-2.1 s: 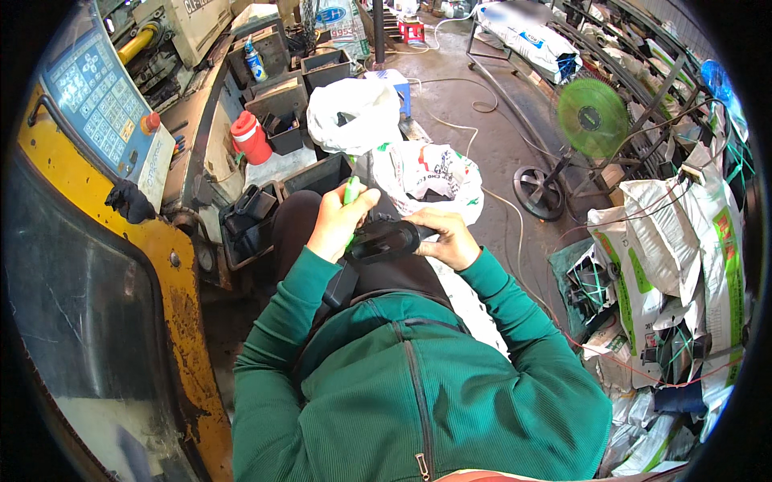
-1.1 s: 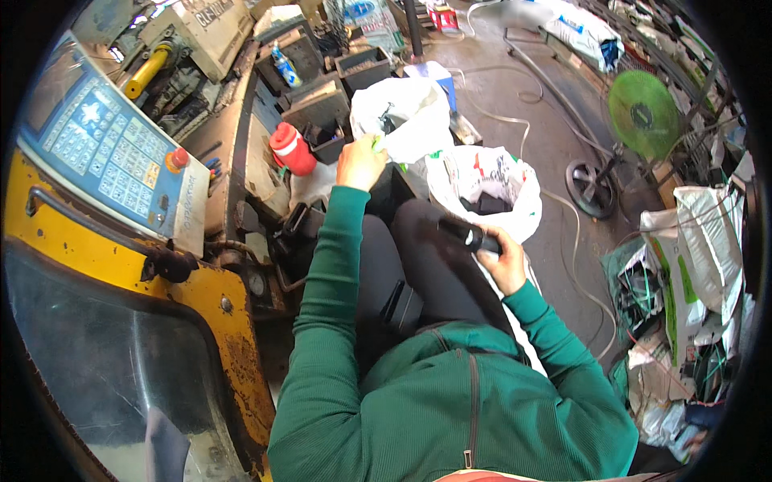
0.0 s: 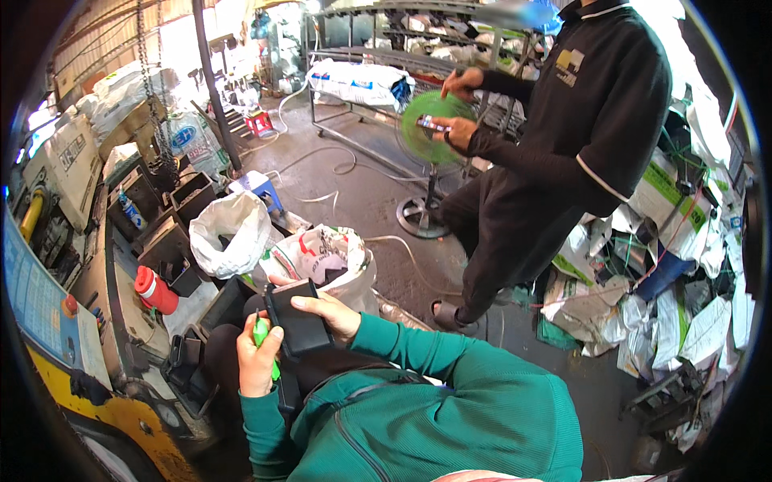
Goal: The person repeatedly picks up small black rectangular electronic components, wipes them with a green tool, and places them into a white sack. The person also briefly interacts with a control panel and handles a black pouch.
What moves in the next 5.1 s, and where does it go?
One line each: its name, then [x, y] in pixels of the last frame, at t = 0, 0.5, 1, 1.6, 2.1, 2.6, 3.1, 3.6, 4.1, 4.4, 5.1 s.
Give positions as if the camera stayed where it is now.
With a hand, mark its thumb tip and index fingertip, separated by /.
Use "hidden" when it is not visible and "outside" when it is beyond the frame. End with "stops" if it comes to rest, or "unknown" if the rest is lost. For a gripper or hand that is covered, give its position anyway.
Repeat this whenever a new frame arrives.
black rectangular plastic shell: [298, 318] [299, 308] [307, 310] [308, 307] [310, 306] [311, 306] [310, 306] [310, 306] stops
left hand: [279, 329]/[272, 316] [277, 325]/[273, 315] [284, 326]/[280, 323] [284, 326]/[281, 326] [285, 325]/[281, 327] [286, 326]/[281, 327] [286, 328]/[281, 331] [283, 328]/[278, 326] [284, 328]/[278, 330] [285, 327]/[279, 332] [279, 326]/[270, 320]
right hand: [296, 300]/[273, 278] [297, 293]/[275, 290] [301, 291]/[283, 292] [299, 289]/[280, 290] [300, 290]/[280, 289] [299, 291]/[278, 287] [306, 282]/[279, 287] [304, 281]/[278, 289] [305, 282]/[278, 288] [305, 281]/[278, 288] [304, 286]/[283, 294]

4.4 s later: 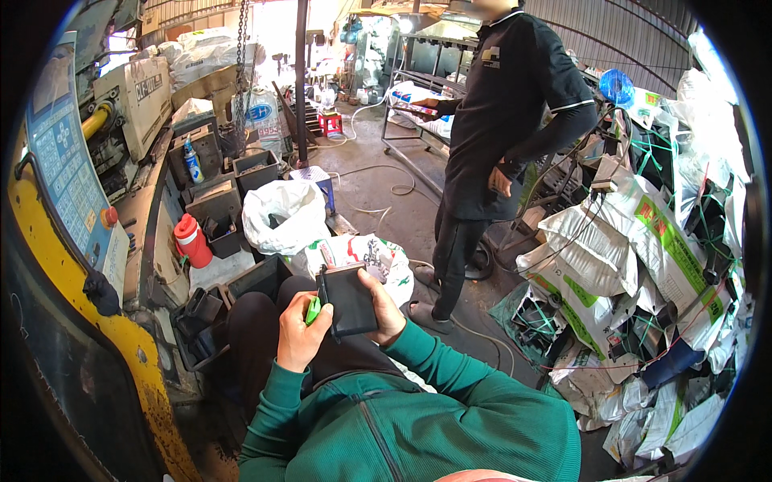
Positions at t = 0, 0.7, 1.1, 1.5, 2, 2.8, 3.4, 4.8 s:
green utility knife: [312, 310] [307, 310] [308, 310] [300, 317] [317, 304] [312, 318] [277, 317] [272, 329]
black rectangular plastic shell: [349, 300] [344, 297] [343, 297] [330, 281] [363, 261] [363, 265] [346, 290] [300, 316]
left hand: [329, 308]/[320, 312] [324, 305]/[316, 298] [324, 305]/[316, 298] [310, 294]/[311, 292] [333, 305]/[317, 295] [350, 311]/[338, 297] [310, 297]/[299, 295] [288, 317]/[283, 317]
right hand: [363, 271]/[332, 272] [361, 276]/[337, 278] [360, 277]/[337, 278] [343, 305]/[334, 284] [378, 258]/[360, 257] [369, 267]/[370, 257] [352, 288]/[352, 275] [309, 304]/[296, 294]

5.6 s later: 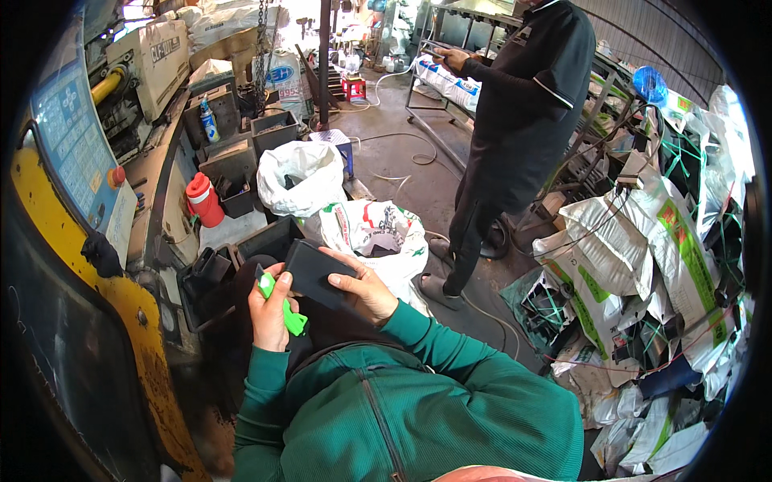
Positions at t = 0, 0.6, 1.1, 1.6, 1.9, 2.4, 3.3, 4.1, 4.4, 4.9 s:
green utility knife: [277, 301] [305, 311] [322, 280] [296, 284] [316, 278] [329, 292] [307, 279] [265, 296] [294, 298] [311, 288]
black rectangular plastic shell: [317, 274] [342, 260] [327, 257] [330, 290] [339, 268] [333, 272] [335, 270] hidden hidden hidden
left hand: [286, 275]/[283, 266] [313, 300]/[314, 295] [346, 286]/[321, 263] [307, 295]/[302, 282] [326, 281]/[311, 271] [338, 289]/[329, 287] [315, 277]/[307, 281] [267, 275]/[270, 281] [294, 285]/[301, 291] [309, 292]/[307, 289]
right hand: [333, 278]/[323, 251] [348, 277]/[343, 239] [333, 293]/[335, 243] [338, 285]/[322, 264] [340, 281]/[339, 256] [339, 289]/[339, 259] [338, 284]/[339, 259] [334, 262]/[348, 224] [301, 318]/[297, 289] [311, 309]/[305, 304]

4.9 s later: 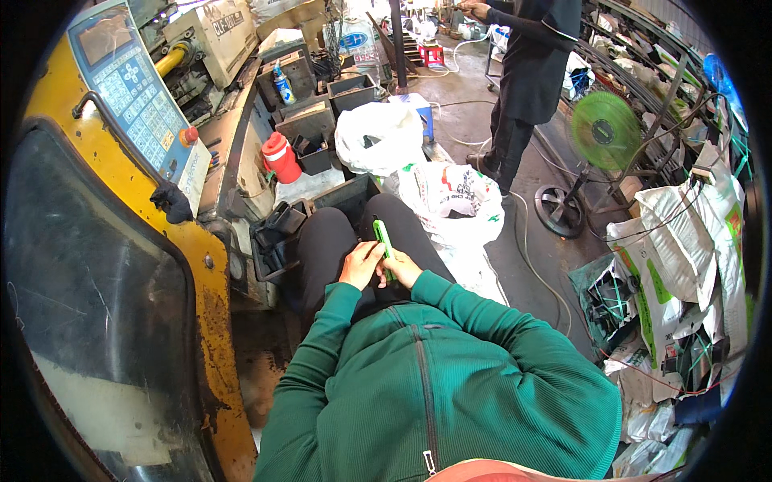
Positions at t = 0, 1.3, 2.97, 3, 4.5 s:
green utility knife: [384, 243] [372, 244] [361, 231] [363, 233] [375, 223]
yellow sliding machine door with window: [130, 313] [113, 259] hidden hidden hidden
left hand: [380, 247]/[379, 245] [106, 161]/[105, 153] [374, 259]/[374, 260] [376, 261]/[375, 262] [370, 250]/[368, 238]
right hand: [381, 264]/[376, 259] [366, 261]/[360, 258] [379, 244]/[371, 237] [379, 243]/[373, 234] [385, 243]/[379, 235]

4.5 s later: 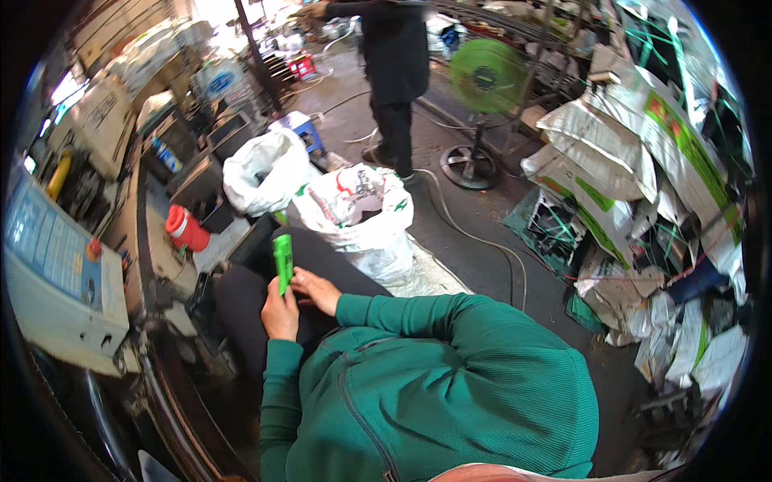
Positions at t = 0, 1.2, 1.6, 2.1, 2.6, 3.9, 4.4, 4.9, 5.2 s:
green utility knife: [283, 261] [301, 265] [306, 268] [311, 274] stops
left hand: [289, 290]/[282, 279] [305, 297]/[297, 284] [312, 299]/[301, 285] [318, 305]/[306, 305] [321, 306]/[313, 307] stops
right hand: [299, 276]/[294, 270] [304, 276]/[296, 278] [308, 271]/[300, 273] stops

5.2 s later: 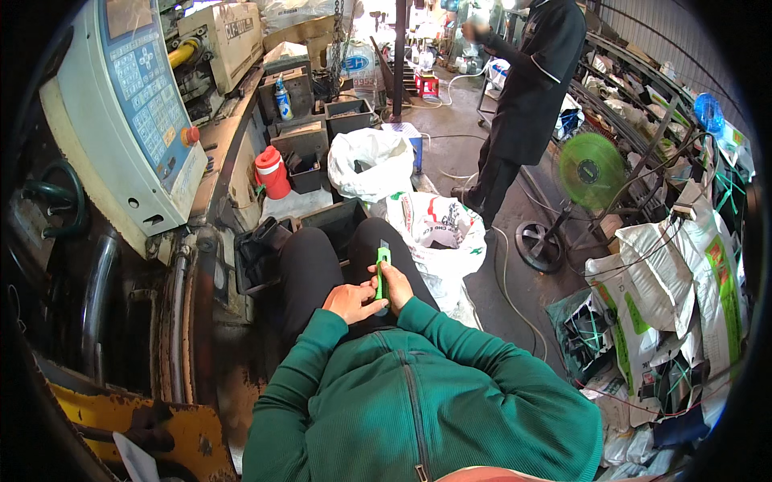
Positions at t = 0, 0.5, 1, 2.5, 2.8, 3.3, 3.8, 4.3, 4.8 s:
green utility knife: [382, 272] [382, 271] [383, 271] [365, 275] [362, 275] stops
left hand: [385, 304]/[369, 302] [384, 303]/[371, 301] [385, 303]/[371, 301] [377, 282]/[376, 276] [368, 279]/[376, 275] [367, 280]/[374, 274] [365, 281]/[372, 275] [365, 282]/[373, 277] [360, 283]/[360, 261]
right hand: [385, 262]/[371, 269] [385, 261]/[372, 268] [385, 261]/[373, 268] [493, 441]/outside [571, 428]/outside [603, 470]/outside outside unknown

